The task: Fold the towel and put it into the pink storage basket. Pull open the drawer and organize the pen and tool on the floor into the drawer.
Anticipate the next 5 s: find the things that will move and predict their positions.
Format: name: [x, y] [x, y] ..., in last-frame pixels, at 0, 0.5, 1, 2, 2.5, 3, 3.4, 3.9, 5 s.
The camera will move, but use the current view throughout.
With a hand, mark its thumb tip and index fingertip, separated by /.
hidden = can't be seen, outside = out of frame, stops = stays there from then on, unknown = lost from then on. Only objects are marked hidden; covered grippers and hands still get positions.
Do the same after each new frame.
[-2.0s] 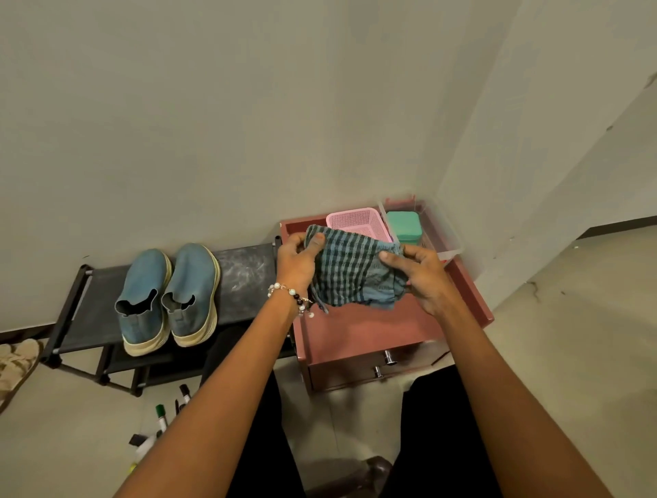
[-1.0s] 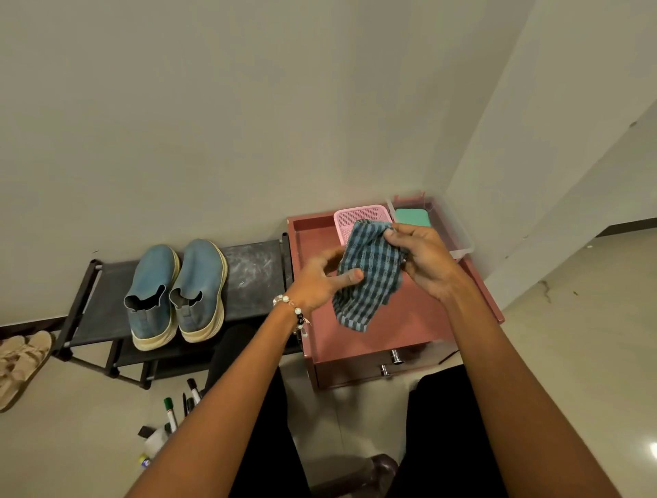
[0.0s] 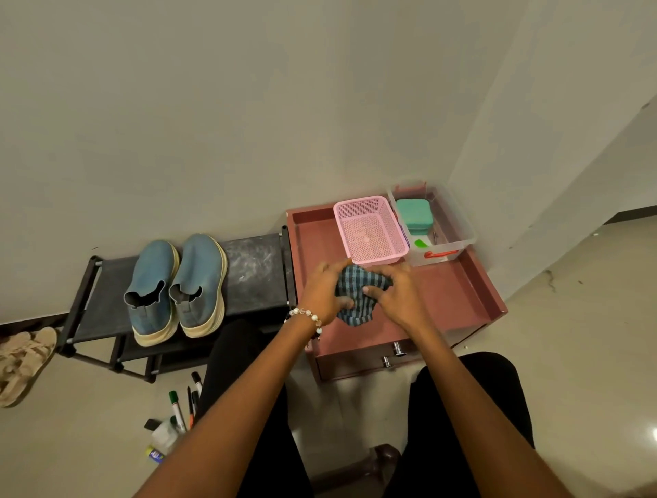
blue checkered towel: [359, 293] [365, 275] [363, 216] [364, 223] stops
reddish-brown drawer: [391, 352] [391, 352] [391, 352] [391, 352] [391, 352] [399, 347] [403, 350] [413, 375] hidden
left hand: [353, 299]/[349, 257] [362, 255]/[342, 246] [351, 227]/[353, 214] [345, 250]/[350, 240] [412, 330]/[417, 323] [384, 355]/[393, 341] [371, 379]/[377, 356] [376, 421]/[393, 419] [126, 439]/[131, 429]
right hand: [362, 291]/[366, 270] [367, 273]/[380, 249] [370, 212]/[374, 203] [399, 257]/[389, 254] [420, 353]/[413, 353] [402, 380]/[395, 347] [405, 379]/[399, 364] [419, 402]/[415, 401] [180, 397]/[176, 405]

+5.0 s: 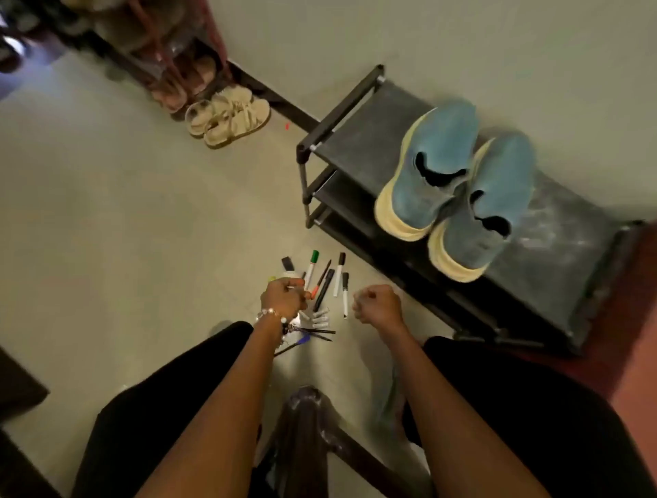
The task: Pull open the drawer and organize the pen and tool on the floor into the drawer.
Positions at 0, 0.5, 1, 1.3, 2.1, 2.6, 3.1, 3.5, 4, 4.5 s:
white marker with black cap: [345, 294] [342, 286] [286, 280] [291, 281] [289, 279] [263, 276] [295, 261] [418, 286] outside outside
white marker with black cap: [339, 274] [339, 274] [339, 274] [341, 271] [295, 282] [269, 276] [301, 262] [416, 275] outside outside
all-black marker: [323, 290] [323, 290] [323, 290] [323, 290] [324, 284] [281, 292] [314, 275] [431, 280] outside outside
white marker with green cap: [310, 270] [310, 270] [310, 270] [310, 270] [310, 270] [309, 269] [333, 276] [471, 304] outside outside
left hand: [297, 294]/[306, 288] [321, 292]/[320, 291] [302, 290]/[305, 293] [301, 284]/[303, 291] [306, 275]/[303, 287] [274, 273]/[281, 281] [311, 269]/[314, 271] [432, 272]/[439, 276] outside outside
right hand: [358, 298]/[352, 304] [343, 301]/[349, 292] [335, 287]/[336, 290] [335, 284]/[347, 276] [315, 287]/[324, 282] [306, 262]/[314, 255] [330, 271]/[328, 266] [465, 301]/[460, 305] outside outside

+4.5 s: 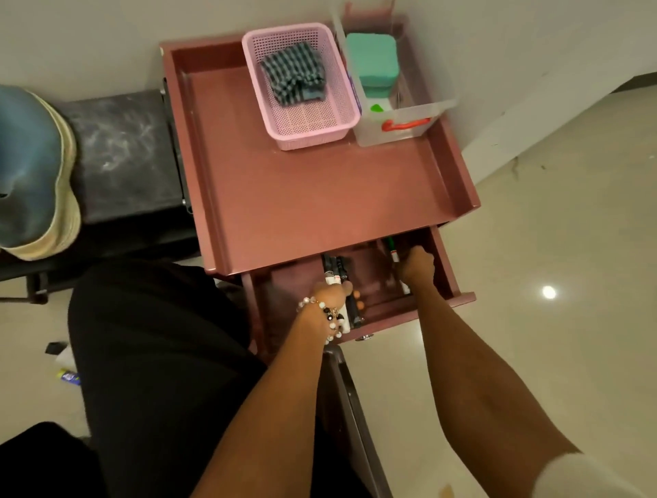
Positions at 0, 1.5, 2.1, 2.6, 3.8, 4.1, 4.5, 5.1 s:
white marker with black cap: [332, 282] [333, 284] [334, 290] [349, 287] [382, 273] [382, 273] hidden hidden
white marker with black cap: [339, 282] [342, 287] [391, 257] [386, 263] [386, 263] [386, 263] hidden hidden
all-black marker: [349, 291] [400, 264] [400, 264] [400, 264] [400, 264] [400, 264] hidden hidden
left hand: [351, 287]/[355, 296] [341, 269]/[344, 284] [334, 274]/[335, 281] [339, 280]/[346, 286] [20, 253]/[31, 235] outside [15, 408]/[19, 396] [57, 368]/[67, 369]
right hand: [397, 264]/[406, 262] [344, 291]/[345, 287] [400, 265]/[406, 262] [348, 296]/[351, 284] [159, 229]/[162, 225] outside [88, 350]/[84, 354] [90, 341]/[95, 337]

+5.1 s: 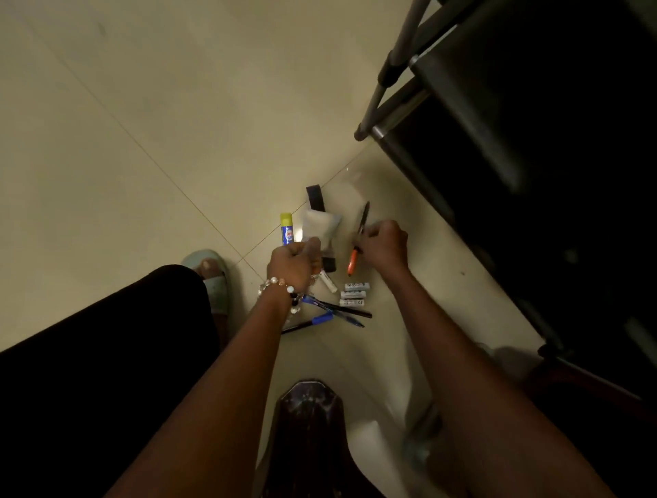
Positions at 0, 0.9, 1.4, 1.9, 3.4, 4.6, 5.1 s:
black pen with orange cap: [358, 239] [287, 338] [305, 309] [244, 311] [246, 283] hidden outside
dark pen with blue cap: [306, 324] hidden hidden [298, 327] [258, 272] hidden outside
blue ballpoint pen: [335, 311] [309, 328] [308, 315] [257, 319] [257, 303] hidden outside
thin black pen: [344, 309] [324, 294] [312, 284] [236, 289] [242, 266] hidden outside
pen with green cap: hidden [302, 266] [302, 266] [302, 266] [308, 280] hidden outside
left hand: [316, 239]/[322, 254] [294, 279]/[309, 313] [326, 278]/[323, 300] [250, 289]/[263, 295] [262, 257]/[271, 272] unknown
right hand: [351, 239]/[359, 242] [332, 331]/[327, 318] [326, 316]/[314, 306] [333, 344]/[325, 321] [305, 271]/[312, 283] unknown

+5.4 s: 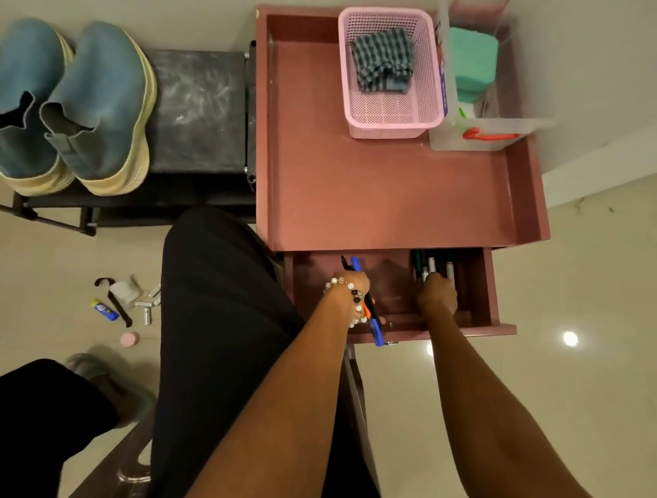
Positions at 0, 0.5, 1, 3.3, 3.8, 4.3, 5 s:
black pen with orange cap: [361, 300] hidden hidden [361, 289] [375, 288] [390, 287] hidden
dark pen with blue cap: [363, 287] [390, 293] [396, 276] [404, 264] [404, 264] hidden hidden
blue ballpoint pen: [372, 314] [363, 313] [367, 311] [399, 265] [399, 265] hidden hidden
thin black pen: [348, 272] [354, 274] [353, 270] [396, 269] hidden hidden hidden
right hand: [429, 288]/[433, 285] [386, 301]/[388, 299] [395, 283]/[395, 284] [364, 297]/[362, 290] unknown

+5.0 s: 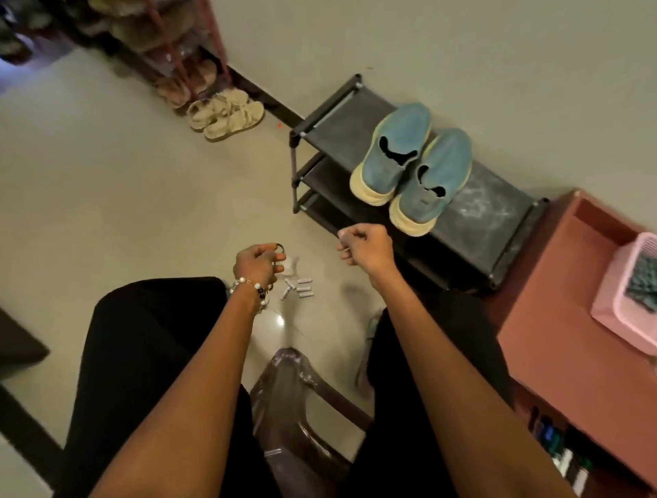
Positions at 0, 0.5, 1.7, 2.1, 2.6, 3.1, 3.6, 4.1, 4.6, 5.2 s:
white battery: [304, 281] [304, 281] [279, 299] [280, 299] [292, 300] [281, 298] [271, 296] [265, 305] [269, 307] [265, 303]
white battery: [304, 289] [304, 289] [304, 289] [307, 286] [293, 288] [282, 290] [271, 292] [265, 301] stops
white battery: [306, 295] [306, 295] [306, 295] [306, 295] [306, 295] [305, 296] [272, 290] [266, 299] [270, 299] [266, 296]
left hand: [271, 254]/[277, 250] [262, 277]/[268, 275] [273, 282]/[280, 281] [276, 282]/[283, 278] [292, 278]/[296, 284] [277, 282]/[286, 283] [260, 268]/[268, 280] [247, 280]/[262, 288] [256, 281]/[271, 287] [257, 275]/[263, 285]
right hand: [343, 234]/[338, 239] [309, 274]/[309, 278] [309, 293]/[306, 286] [314, 291]/[309, 284] [303, 280]/[303, 277] [305, 299]/[306, 295] [288, 275]/[288, 274] [292, 282]/[296, 284] [284, 285]/[287, 285] [285, 284]/[279, 277]

